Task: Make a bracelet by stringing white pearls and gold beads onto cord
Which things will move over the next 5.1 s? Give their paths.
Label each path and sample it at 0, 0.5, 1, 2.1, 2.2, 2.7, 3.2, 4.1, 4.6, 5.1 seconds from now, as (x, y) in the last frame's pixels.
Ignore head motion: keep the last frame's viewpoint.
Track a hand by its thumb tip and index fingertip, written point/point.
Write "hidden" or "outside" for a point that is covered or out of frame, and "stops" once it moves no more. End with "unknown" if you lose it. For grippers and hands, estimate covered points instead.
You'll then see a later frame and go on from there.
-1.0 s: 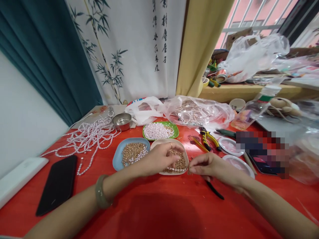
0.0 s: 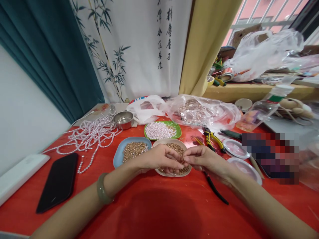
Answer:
pearl and gold bead bracelet strand: (172, 171) (166, 169) (165, 169) (165, 170) (167, 170) (170, 169) (169, 169) (171, 166) stops
left hand: (183, 169)/(184, 168) (179, 157)/(180, 159) (179, 156)/(180, 158) (180, 158)/(182, 158) (180, 158)/(183, 158) (160, 139)/(161, 138) (148, 150)/(151, 150) (170, 152)/(170, 149) (174, 156)/(175, 156) (174, 156)/(175, 155)
right hand: (182, 158)/(183, 161) (183, 159)/(186, 165) (180, 163)/(185, 171) (180, 162)/(182, 168) (179, 160)/(181, 168) (184, 156)/(184, 156) (186, 153)/(185, 153) (175, 168)/(176, 173) (174, 173)/(175, 179) (174, 173)/(177, 181)

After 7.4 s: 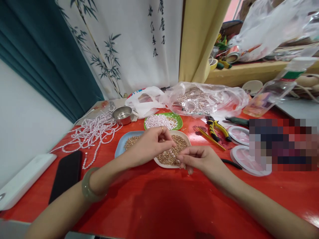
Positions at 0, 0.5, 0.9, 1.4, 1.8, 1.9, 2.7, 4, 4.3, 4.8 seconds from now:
left hand: (173, 143)/(171, 144) (172, 143)/(172, 142) (175, 142)/(174, 141) (174, 143)/(174, 141) (175, 143)/(174, 142) (174, 143)/(174, 142) (175, 143)/(175, 141) (177, 132)/(175, 134) (180, 129)/(178, 131) (175, 127)/(177, 124)
right hand: (175, 157)/(179, 162) (174, 160)/(178, 166) (173, 158)/(177, 166) (173, 159)/(178, 166) (174, 158)/(177, 165) (173, 158)/(177, 165) (176, 156)/(175, 159) (183, 139)/(181, 134) (176, 129)/(182, 129) (171, 128)/(175, 131)

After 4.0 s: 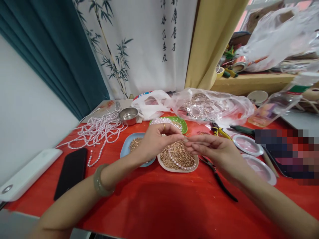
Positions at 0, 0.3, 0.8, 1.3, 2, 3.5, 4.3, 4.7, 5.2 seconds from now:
pearl and gold bead bracelet strand: (178, 164) (176, 164) (176, 161) (176, 159) (179, 159) (184, 168) stops
left hand: (186, 137)/(184, 139) (190, 135)/(188, 137) (185, 133)/(186, 130) (176, 131)/(175, 132) (178, 132)/(176, 133) (183, 145)/(181, 143) (187, 149)/(184, 147) (188, 152)/(185, 148) (188, 152)/(186, 149)
right hand: (192, 145)/(189, 139) (185, 135)/(190, 135) (180, 133)/(183, 136) (177, 138)/(176, 137) (182, 135)/(180, 137) (188, 153)/(186, 156) (191, 155)/(186, 158) (189, 155)/(189, 167) (190, 155)/(187, 163)

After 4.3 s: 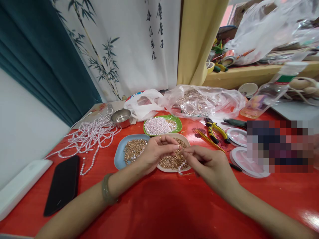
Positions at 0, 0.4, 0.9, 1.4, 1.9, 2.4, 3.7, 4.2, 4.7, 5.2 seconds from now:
pearl and gold bead bracelet strand: (180, 169) (180, 169) (180, 169) (179, 169) (178, 169) (177, 169) (182, 166) (185, 172) (182, 174) (174, 182)
left hand: (181, 148)/(178, 146) (182, 151)/(179, 147) (182, 151)/(180, 148) (183, 151)/(180, 146) (182, 154)/(182, 152) (183, 153)/(183, 154) (186, 152)/(185, 153) (191, 164)/(185, 159) (191, 167)/(185, 163) (182, 180)/(179, 173)
right hand: (185, 154)/(181, 157) (183, 154)/(185, 166) (185, 154)/(182, 162) (183, 153)/(179, 160) (182, 152)/(183, 150) (181, 154)/(175, 147) (191, 145)/(188, 150) (205, 140)/(207, 149) (209, 136)/(213, 143) (212, 142)/(216, 149)

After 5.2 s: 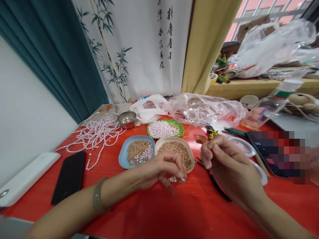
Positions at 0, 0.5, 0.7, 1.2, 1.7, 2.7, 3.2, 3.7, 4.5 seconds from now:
pearl and gold bead bracelet strand: (176, 179) (179, 194) (184, 192) (178, 185) (178, 182) (175, 185) stops
left hand: (183, 178)/(180, 172) (180, 194)/(182, 188) (185, 173)/(187, 167) (179, 163)/(178, 161) (181, 161)/(177, 161) (174, 159)/(172, 159) (172, 158)/(171, 158) (168, 157)/(171, 160) (165, 152)/(170, 154)
right hand: (211, 145)/(214, 152) (190, 159)/(191, 166) (181, 156)/(181, 163) (179, 146)/(178, 146) (176, 152)/(174, 152) (196, 152)/(193, 154) (198, 151)/(196, 156) (183, 157)/(182, 162) (183, 156)/(182, 162)

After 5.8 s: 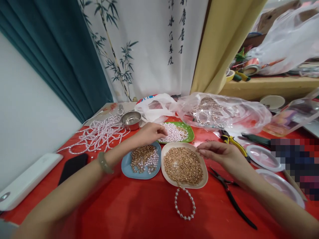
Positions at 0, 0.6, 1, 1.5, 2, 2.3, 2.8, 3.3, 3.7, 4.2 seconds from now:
single white pearl: hidden hidden hidden (167, 146) (182, 172) (182, 172) (181, 174) (182, 174) (185, 177) hidden
left hand: (165, 136)/(168, 138) (153, 148)/(156, 148) (152, 148)/(154, 150) (166, 147)/(163, 145) (184, 174)/(181, 168) (184, 175)/(182, 169) (183, 176)/(183, 173) (183, 175)/(183, 173) (187, 179)/(184, 176) (187, 173)/(191, 175)
right hand: (199, 151)/(198, 151) (195, 154)/(192, 152) (195, 155)/(192, 153) (192, 163)/(194, 162) (203, 182)/(203, 191) (201, 181)/(200, 190) (198, 184)/(196, 191) (197, 184)/(196, 190) (195, 185)/(190, 188) (195, 177)/(184, 171)

